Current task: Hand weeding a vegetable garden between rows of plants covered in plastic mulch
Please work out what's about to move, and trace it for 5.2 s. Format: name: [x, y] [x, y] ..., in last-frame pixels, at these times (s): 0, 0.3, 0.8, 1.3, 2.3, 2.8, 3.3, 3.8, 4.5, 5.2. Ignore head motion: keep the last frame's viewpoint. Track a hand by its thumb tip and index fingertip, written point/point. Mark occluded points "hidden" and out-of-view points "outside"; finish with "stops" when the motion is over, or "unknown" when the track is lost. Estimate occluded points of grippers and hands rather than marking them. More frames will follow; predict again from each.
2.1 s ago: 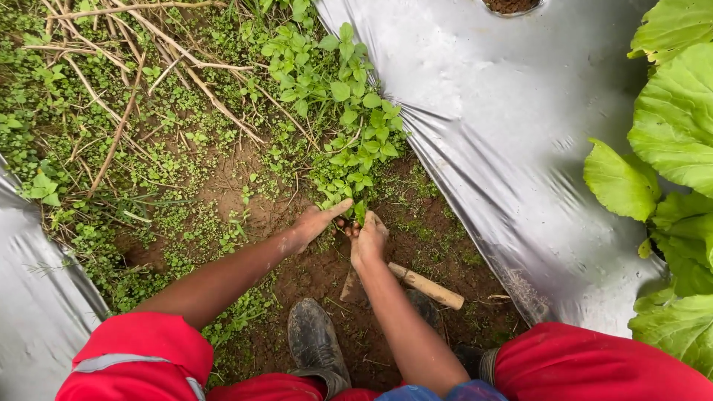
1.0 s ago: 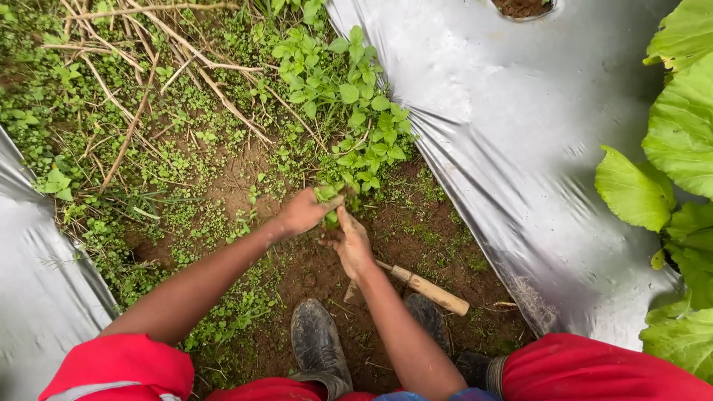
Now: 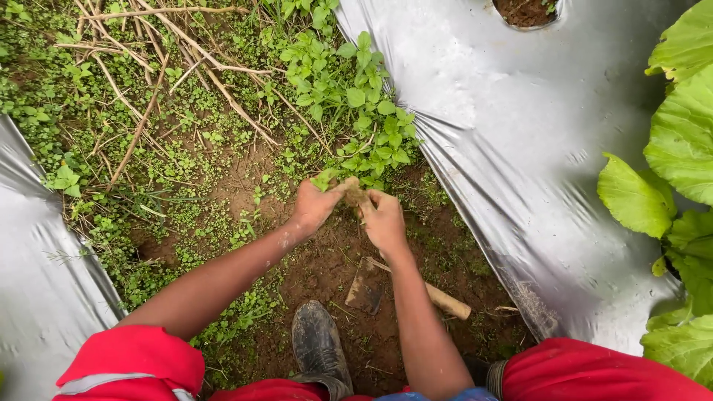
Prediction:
bunch of green weeds: [330, 184] [319, 184] [328, 205] [302, 223] [309, 226] [315, 227] [311, 225] [312, 229] stops
left hand: [351, 195]/[343, 199] [338, 200]/[326, 205] [359, 195]/[347, 212] [311, 216]/[303, 229] [317, 226]/[309, 236] [319, 228]/[318, 233] [325, 228]/[323, 234] [319, 230]/[314, 238] [327, 227]/[324, 232] [326, 218]/[322, 227]
right hand: [358, 201]/[352, 212] [402, 201]/[388, 197] [346, 215]/[337, 221] [380, 199]/[367, 214] [385, 192]/[373, 202] [357, 215]/[351, 214] [382, 193]/[374, 195] [371, 207]/[364, 205] [380, 184]/[370, 186] [366, 201]/[356, 208]

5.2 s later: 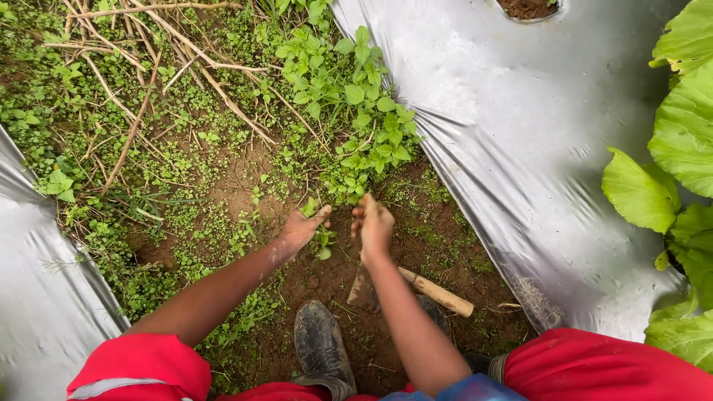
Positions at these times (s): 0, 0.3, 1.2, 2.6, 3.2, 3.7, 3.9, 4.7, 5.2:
left hand: [327, 214]/[323, 222] [318, 224]/[316, 236] [321, 225]/[318, 233] [318, 229]/[315, 234] [319, 230]/[314, 236] [324, 227]/[318, 234] [326, 225]/[319, 234] [321, 227]/[317, 234] [320, 228]/[316, 234]
right hand: [368, 196]/[358, 203] [379, 175]/[374, 175] [362, 185]/[369, 178] [360, 182]/[361, 182] [353, 184]/[359, 175] [360, 210]/[361, 203] [348, 182]/[356, 168] [343, 171]/[354, 153] [363, 210]/[362, 209]

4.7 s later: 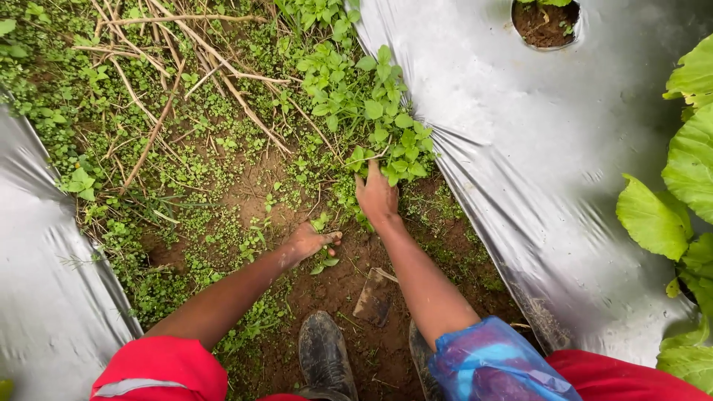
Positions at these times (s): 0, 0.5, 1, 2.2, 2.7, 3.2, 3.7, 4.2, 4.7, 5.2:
left hand: [329, 236]/[325, 242] [328, 237]/[324, 243] [331, 234]/[327, 240] [328, 244]/[318, 246] [331, 240]/[319, 244] [336, 224]/[317, 226] [321, 249]/[328, 234] [320, 254]/[319, 243] [321, 252]/[332, 228] [326, 252]/[330, 227]
right hand: [358, 182]/[369, 165] [375, 222]/[374, 220] [366, 193]/[371, 184] [374, 215]/[372, 209] [392, 204]/[388, 203] [350, 240]/[345, 224] [367, 212]/[365, 209] [364, 215]/[375, 193] [377, 237]/[381, 233] [374, 215]/[373, 212]

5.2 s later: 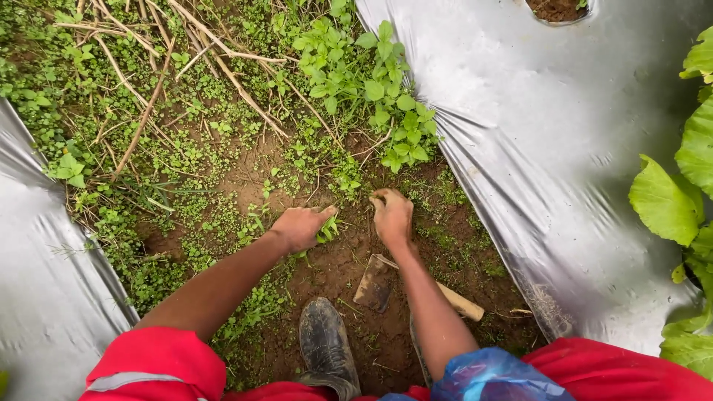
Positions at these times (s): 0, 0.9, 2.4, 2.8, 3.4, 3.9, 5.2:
left hand: [323, 240]/[326, 215] [319, 235]/[321, 214] [319, 237]/[327, 212] [313, 238]/[326, 214] [307, 237]/[329, 214] [311, 237]/[326, 219] [313, 237]/[325, 219]
right hand: [371, 203]/[370, 200] [374, 196]/[372, 186] [351, 196]/[356, 192] [338, 206]/[350, 193] [377, 200]/[379, 198] [363, 208]/[359, 198] [365, 208]/[361, 203]

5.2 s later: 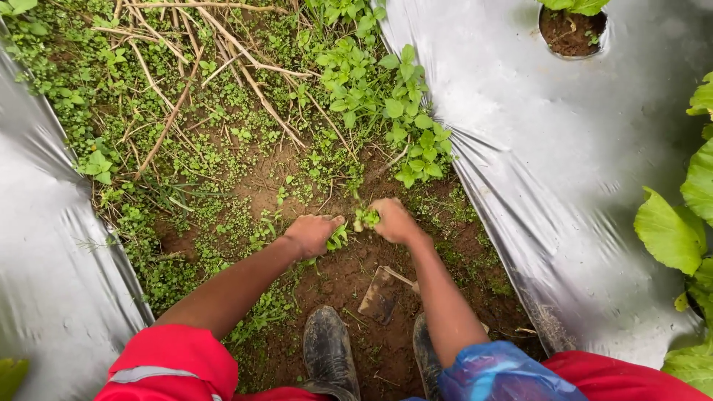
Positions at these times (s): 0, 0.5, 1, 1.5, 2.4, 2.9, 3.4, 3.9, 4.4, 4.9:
bunch of green weeds: [338, 236] [337, 236] [337, 238] [337, 236] [339, 236] [330, 222] [367, 216] [334, 217] stops
left hand: [322, 247]/[335, 229] [323, 245]/[333, 232] [326, 246]/[333, 231] [325, 244]/[334, 228] [328, 246]/[333, 233] [337, 228]/[331, 209] [384, 228]/[367, 214] [323, 205]/[331, 207] [312, 211]/[326, 219] [317, 209]/[331, 219]
right hand: [374, 221]/[371, 215] [362, 196]/[362, 193] [346, 207]/[351, 183] [367, 208]/[367, 205] [353, 189]/[352, 182] [359, 231]/[368, 233] [381, 222]/[384, 219] [405, 204]/[397, 202] [398, 206]/[394, 204] [433, 215]/[418, 216]

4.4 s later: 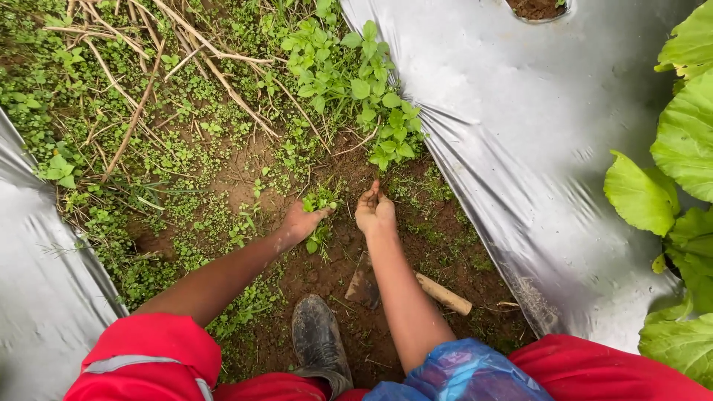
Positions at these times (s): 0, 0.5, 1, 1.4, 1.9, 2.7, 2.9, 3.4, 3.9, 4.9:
left hand: [298, 205]/[314, 211] [302, 202]/[318, 211] [301, 203]/[313, 209] [318, 203]/[315, 204] [304, 200]/[318, 207] [301, 206]/[311, 209] [306, 202]/[316, 206] [344, 198]/[321, 200] [331, 221]/[322, 209] [343, 206]/[325, 200]
right hand: [380, 193]/[377, 192] [413, 201]/[398, 203] [406, 212]/[403, 206] [413, 200]/[408, 196] [411, 179]/[403, 179] [435, 187]/[428, 185] [447, 190]/[432, 191] [367, 200]/[356, 215] [384, 193]/[371, 203] [431, 155]/[413, 164]

